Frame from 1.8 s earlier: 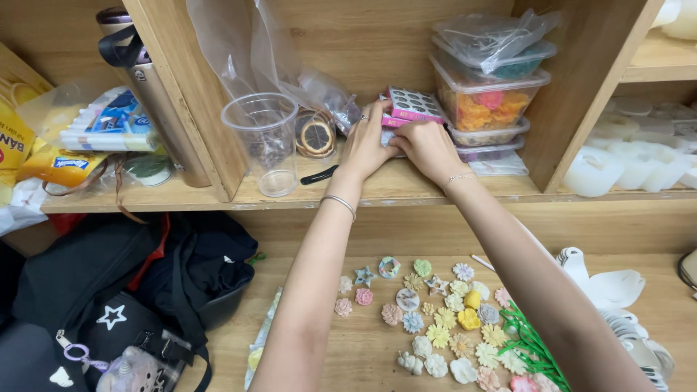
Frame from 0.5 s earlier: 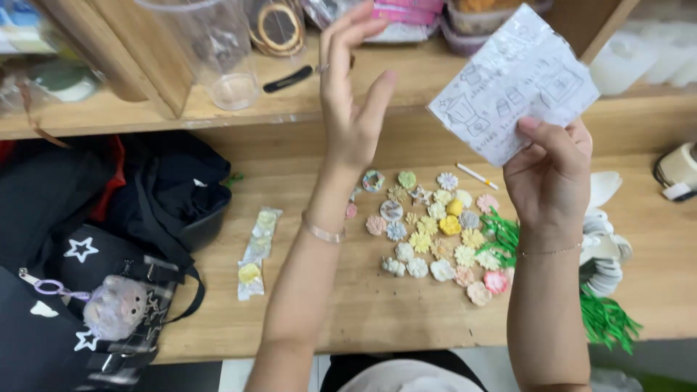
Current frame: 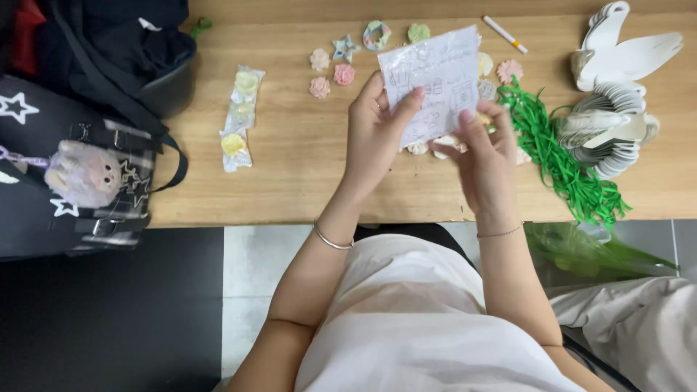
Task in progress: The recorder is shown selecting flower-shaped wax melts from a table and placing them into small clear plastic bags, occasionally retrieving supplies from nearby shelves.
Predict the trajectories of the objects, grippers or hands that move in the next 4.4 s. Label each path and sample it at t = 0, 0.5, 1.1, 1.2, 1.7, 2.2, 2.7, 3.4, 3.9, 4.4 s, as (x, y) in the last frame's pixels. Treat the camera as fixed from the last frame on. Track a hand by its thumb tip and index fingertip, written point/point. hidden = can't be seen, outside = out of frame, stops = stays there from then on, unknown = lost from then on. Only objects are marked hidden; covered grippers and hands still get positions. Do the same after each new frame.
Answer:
small clear printed plastic bag: (431, 87) (400, 182) (393, 187) (397, 191) (406, 191) (391, 204) (385, 187) (312, 167) (318, 172) (343, 175)
pale pink flower wax melt: (319, 87) (319, 87) (319, 87) (319, 87) (319, 87) (319, 87) (319, 87) (311, 88) (330, 81) (391, 53)
left hand: (419, 94)/(417, 74) (402, 189)/(405, 157) (397, 157)/(390, 154) (394, 156)/(390, 157) (394, 166)/(397, 158) (383, 182)/(388, 167) (388, 226)/(386, 150) (328, 185)/(296, 149) (331, 189)/(304, 152) (353, 199)/(332, 152)
right hand: (468, 119)/(476, 100) (415, 154)/(413, 146) (409, 166)/(420, 154) (399, 176)/(410, 159) (396, 195)/(401, 184) (381, 214)/(376, 200) (392, 215)/(396, 210) (315, 107)/(320, 78) (329, 97)/(341, 76) (386, 81)/(401, 37)

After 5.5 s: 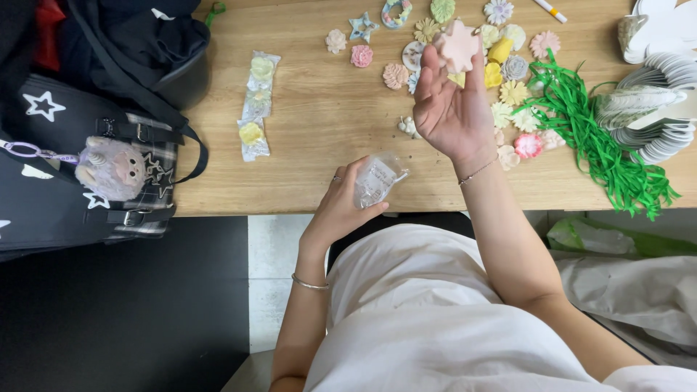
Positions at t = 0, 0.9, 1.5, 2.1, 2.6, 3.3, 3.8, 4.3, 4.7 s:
small clear printed plastic bag: (377, 181) (373, 177) (373, 177) (372, 177) (370, 169) (378, 143) (393, 136) (401, 132) (400, 130)
pale pink flower wax melt: (457, 47) (423, 80) (407, 86) (422, 85) (407, 92) (410, 113) (402, 124) (417, 120) (406, 123)
left hand: (385, 207)/(365, 157) (381, 202)/(361, 155) (380, 201)/(360, 155) (379, 201)/(358, 157) (380, 194)/(354, 148) (381, 172)/(350, 107) (388, 168)/(367, 99) (372, 133)/(340, 111) (389, 133)/(393, 120)
right hand: (484, 45)/(441, 52) (412, 119)/(429, 42) (396, 108)/(415, 63) (404, 113)/(423, 66) (405, 103)/(409, 72) (429, 84)/(405, 99) (421, 103)/(403, 111) (440, 116)/(437, 111) (449, 103)/(429, 116)

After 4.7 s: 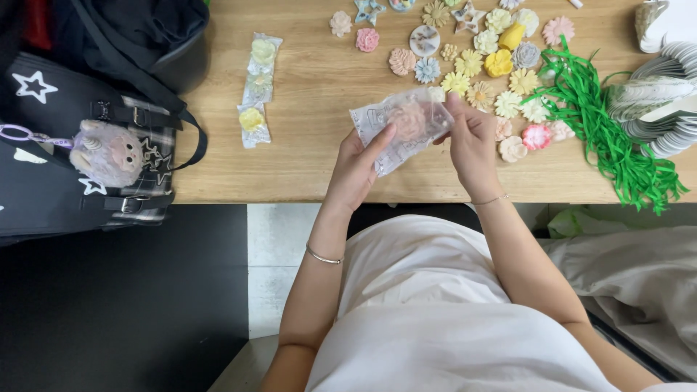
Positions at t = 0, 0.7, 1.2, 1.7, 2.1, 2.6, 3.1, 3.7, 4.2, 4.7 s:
small clear printed plastic bag: (401, 127) (399, 129) (415, 147) (429, 143) (420, 125) (427, 126) (428, 130) (426, 132) (415, 139) (277, 35)
pale pink flower wax melt: (406, 121) (389, 130) (406, 159) (416, 154) (410, 133) (421, 136) (424, 140) (423, 144) (416, 144) (276, 39)
left hand: (389, 130)/(394, 116) (401, 136)/(399, 116) (367, 118)/(399, 120) (406, 132)/(410, 142) (385, 115)/(394, 122) (393, 116)/(397, 115) (442, 163)/(435, 108) (434, 153)/(424, 114) (407, 152)/(403, 131) (284, 30)/(265, 41)
right hand: (452, 99)/(430, 113) (427, 133)/(420, 114) (458, 116)/(469, 82) (464, 104)/(482, 67) (447, 114)/(468, 73) (444, 112)/(440, 105) (443, 107)/(436, 108) (444, 112)/(439, 113) (430, 117)/(435, 96) (456, 115)/(455, 110)

